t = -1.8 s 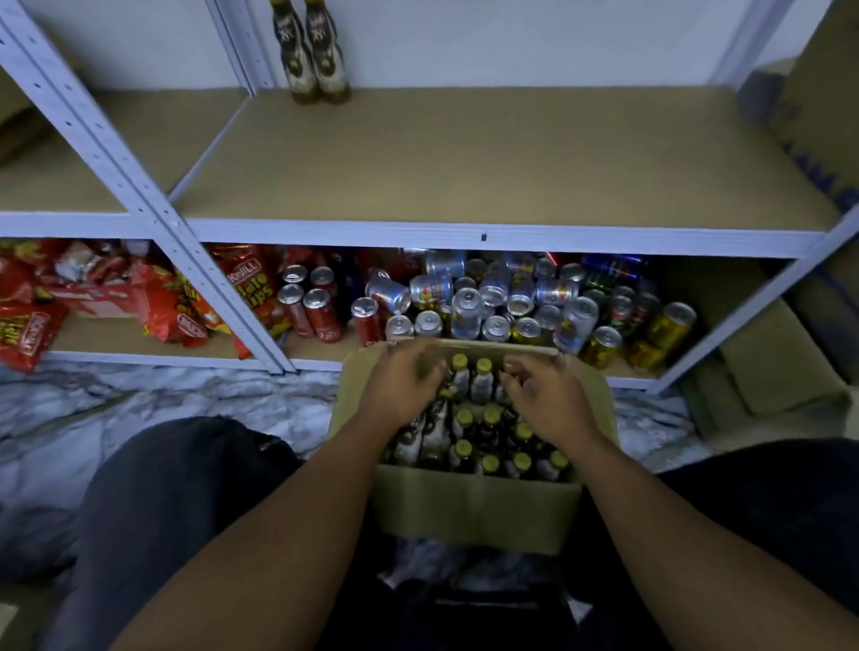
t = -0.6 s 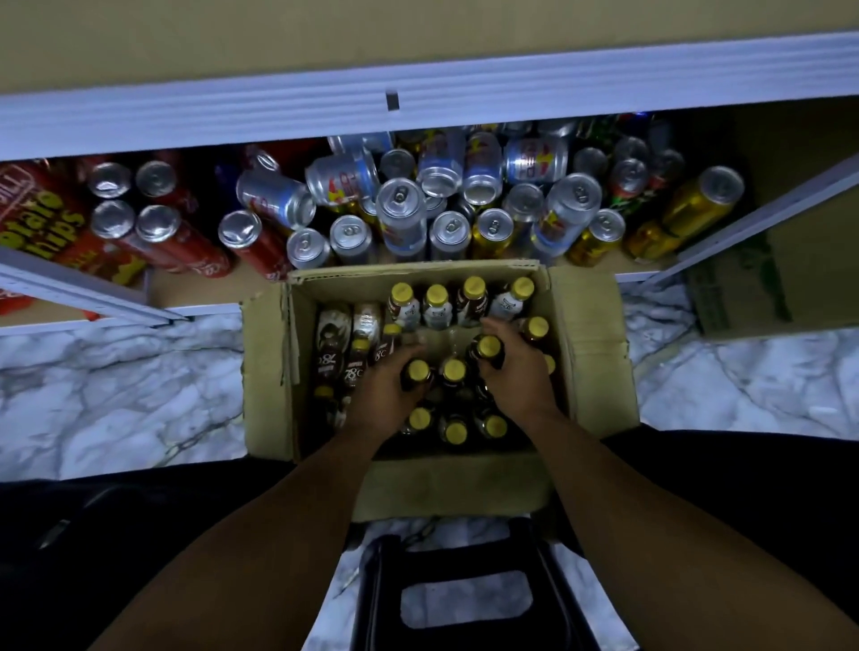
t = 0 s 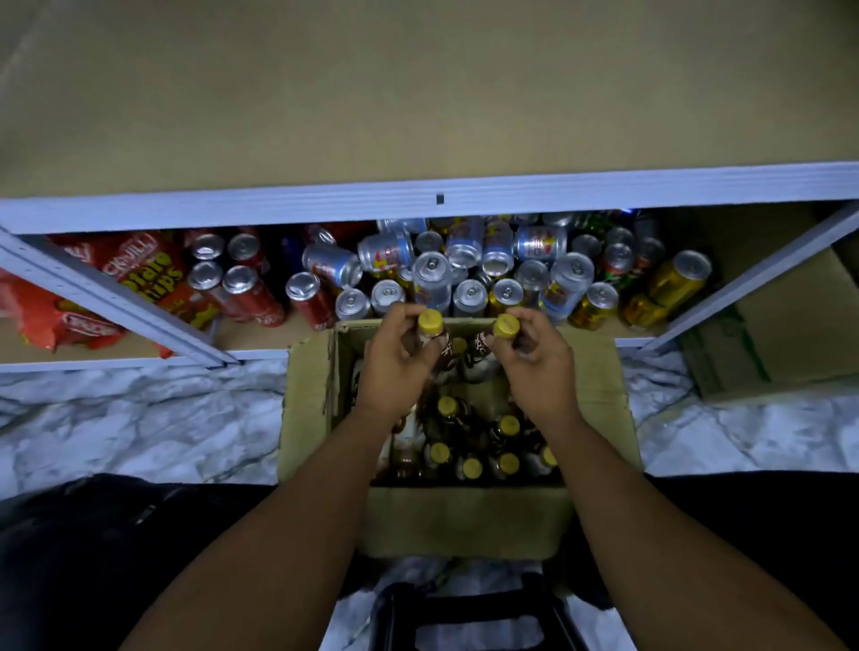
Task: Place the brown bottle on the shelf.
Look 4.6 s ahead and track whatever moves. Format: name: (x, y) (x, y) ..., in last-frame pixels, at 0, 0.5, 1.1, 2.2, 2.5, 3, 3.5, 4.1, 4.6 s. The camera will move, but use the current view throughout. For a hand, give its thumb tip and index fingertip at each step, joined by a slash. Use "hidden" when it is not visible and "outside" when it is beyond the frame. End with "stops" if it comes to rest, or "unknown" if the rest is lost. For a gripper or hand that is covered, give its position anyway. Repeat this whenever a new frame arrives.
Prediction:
brown coffee bottle with yellow cap: (429, 352) (337, 322) hidden outside outside outside outside outside outside
brown coffee bottle with yellow cap: (491, 346) (531, 272) (501, 66) outside outside (473, 3) (468, 0) (469, 10) (469, 2)
left hand: (444, 337)/(430, 316) (359, 229)/(319, 143) unknown
right hand: (490, 337)/(503, 318) (573, 174)/(647, 74) outside outside outside (456, 53)/outside (449, 48)/outside (455, 58)/outside (441, 52)/outside

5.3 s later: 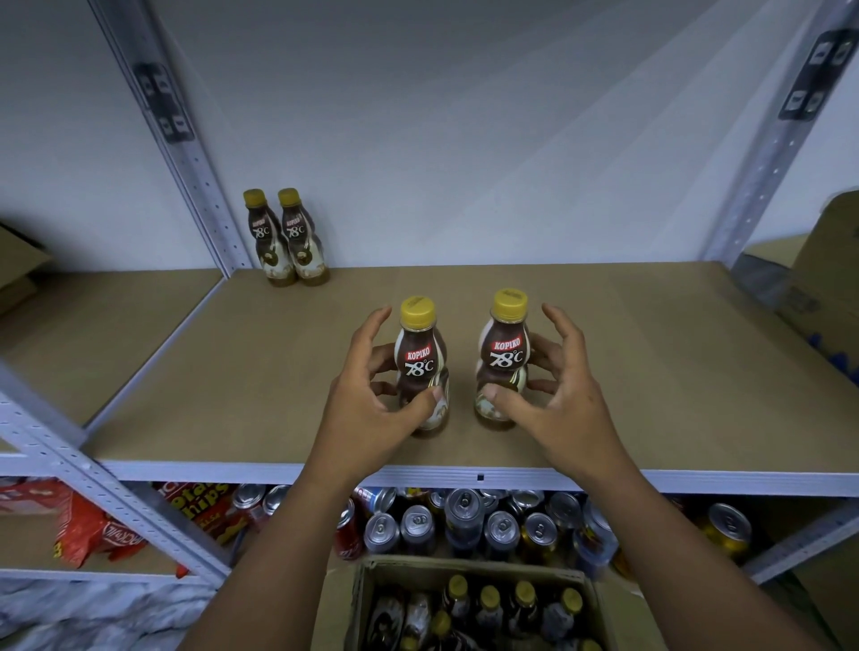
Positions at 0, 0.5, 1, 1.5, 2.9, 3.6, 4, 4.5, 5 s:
brown coffee bottle with yellow cap: (421, 366) (421, 367) (428, 364) (434, 365) (435, 364) (405, 298) (393, 249) (393, 238) (394, 237)
brown coffee bottle with yellow cap: (503, 360) (502, 358) (494, 361) (490, 363) (489, 364) (446, 297) (427, 248) (426, 237) (426, 235)
left hand: (437, 392)/(390, 306) (437, 397)/(386, 306) (443, 395)/(394, 307) (448, 395)/(401, 309) (443, 380)/(431, 288) (412, 309)/(398, 235) (400, 254)/(386, 192) (400, 243)/(386, 183) (400, 242)/(385, 182)
right hand: (485, 391)/(541, 306) (493, 391)/(539, 308) (489, 392)/(530, 312) (484, 395)/(525, 313) (477, 383)/(498, 294) (439, 310)/(452, 234) (419, 254)/(430, 192) (419, 242)/(431, 183) (420, 242)/(431, 182)

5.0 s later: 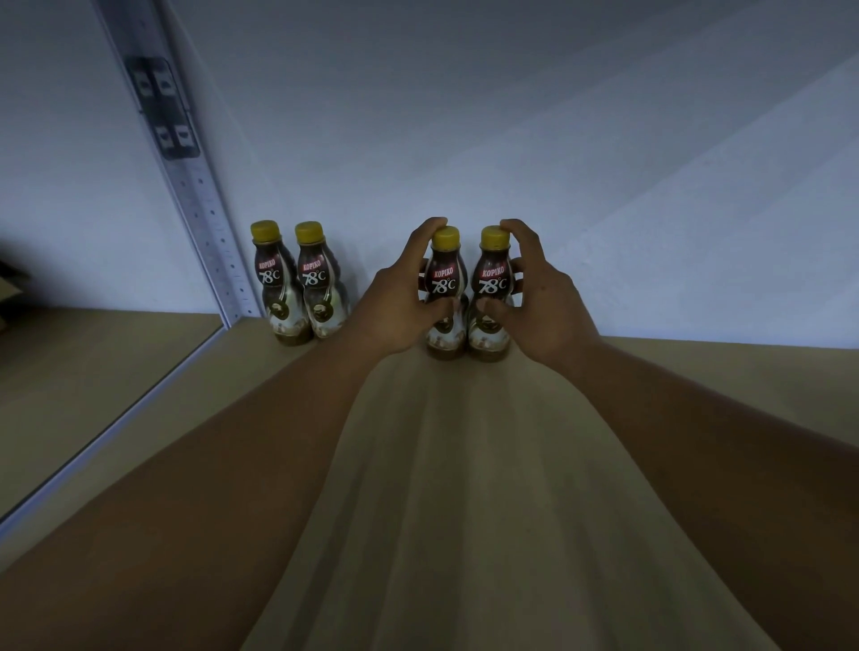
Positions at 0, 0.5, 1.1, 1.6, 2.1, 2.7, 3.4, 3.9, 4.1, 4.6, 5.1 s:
left hand: (452, 300)/(440, 218) (452, 299)/(438, 218) (454, 420)/(420, 358) outside/(461, 595) outside outside outside outside outside outside outside
right hand: (481, 301)/(505, 221) (481, 302)/(504, 221) (507, 424)/(542, 356) (545, 634)/(561, 546) outside outside outside outside outside outside outside

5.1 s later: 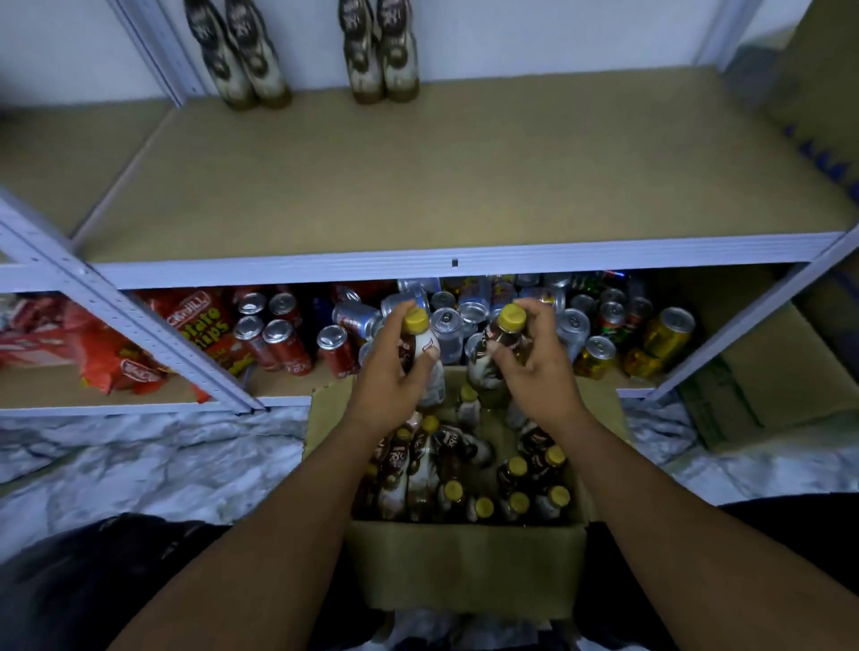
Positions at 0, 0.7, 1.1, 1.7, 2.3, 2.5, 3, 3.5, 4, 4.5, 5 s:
brown coffee bottle with yellow cap: (423, 358) (399, 264) (416, 150) (422, 133) (425, 128) (431, 120) stops
brown coffee bottle with yellow cap: (497, 354) (520, 246) (517, 143) (502, 122) (501, 119) (497, 119) (498, 109) (497, 120) stops
left hand: (435, 346)/(416, 301) (418, 229)/(400, 135) (434, 131)/(417, 40) (439, 125)/(421, 37) (442, 123)/(423, 37) (456, 111)/(428, 28) (433, 142)/(389, 17) (453, 128)/(388, 11) (444, 128)/(379, 19) (450, 125)/(387, 16) (435, 131)/(387, 23)
right hand: (490, 341)/(511, 303) (507, 213)/(538, 121) (507, 127)/(529, 44) (490, 121)/(517, 29) (491, 119)/(516, 32) (493, 119)/(506, 31) (488, 117)/(545, 19) (492, 134)/(536, 41) (492, 126)/(537, 38) stops

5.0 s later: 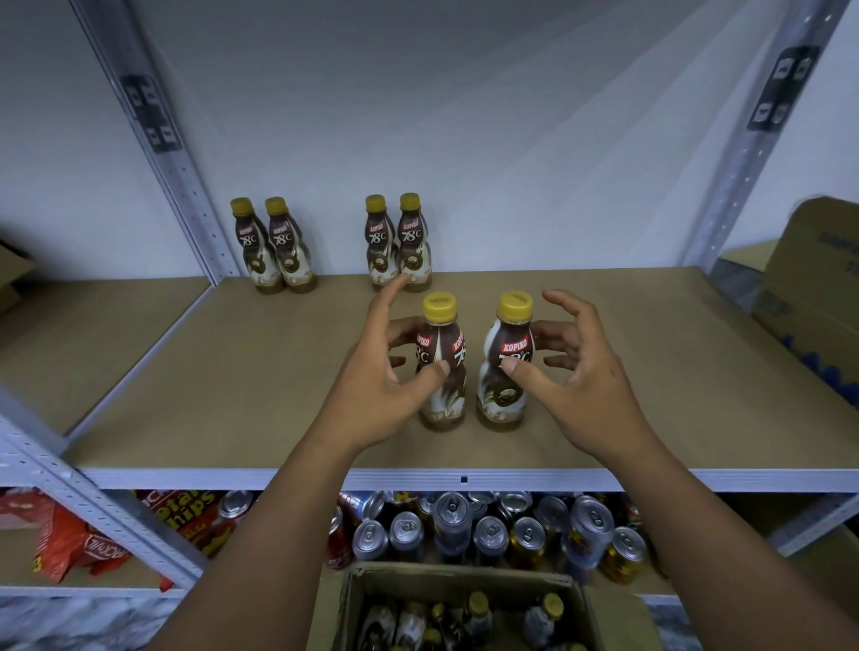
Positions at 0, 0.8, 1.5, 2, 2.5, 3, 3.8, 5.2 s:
brown coffee bottle with yellow cap: (442, 361) (449, 363) (450, 359) (450, 358) (448, 360) (458, 348) (494, 271) (496, 248)
brown coffee bottle with yellow cap: (506, 361) (506, 360) (504, 360) (502, 360) (501, 362) (509, 349) (533, 271) (533, 249)
left hand: (446, 364)/(406, 277) (467, 368)/(417, 273) (452, 369)/(419, 281) (457, 361)/(426, 268) (460, 371)/(449, 282) (471, 350)/(466, 271) (516, 255)/(512, 198) (522, 239)/(515, 186)
right hand: (505, 364)/(542, 294) (505, 366)/(538, 296) (501, 371)/(531, 296) (503, 362)/(537, 277) (500, 376)/(521, 290) (510, 352)/(531, 274) (540, 261)/(553, 202) (546, 242)/(556, 187)

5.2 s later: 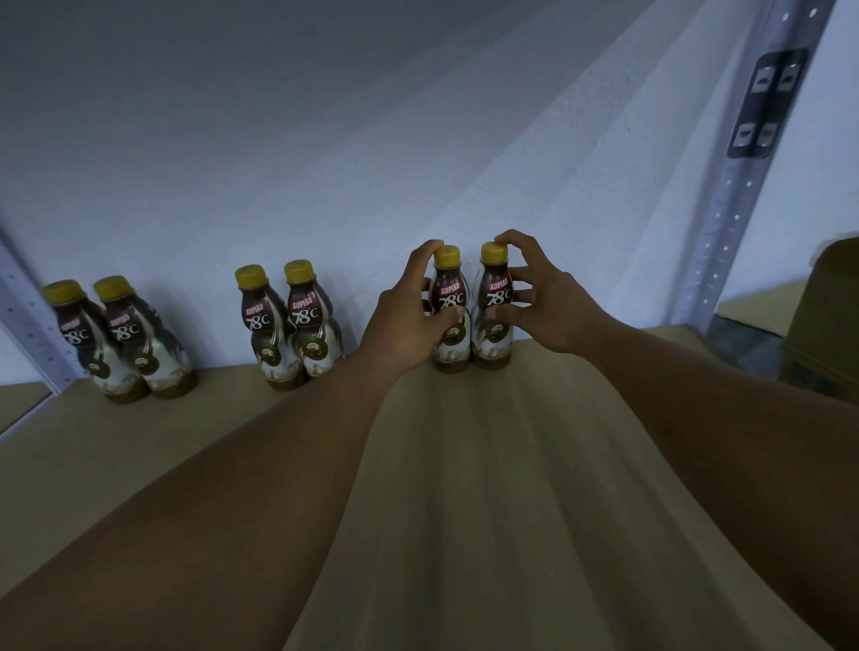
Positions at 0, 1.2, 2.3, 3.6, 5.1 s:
left hand: (458, 309)/(441, 241) (419, 501)/(408, 462) outside outside outside
right hand: (490, 311)/(494, 240) (516, 489)/(526, 464) outside outside outside

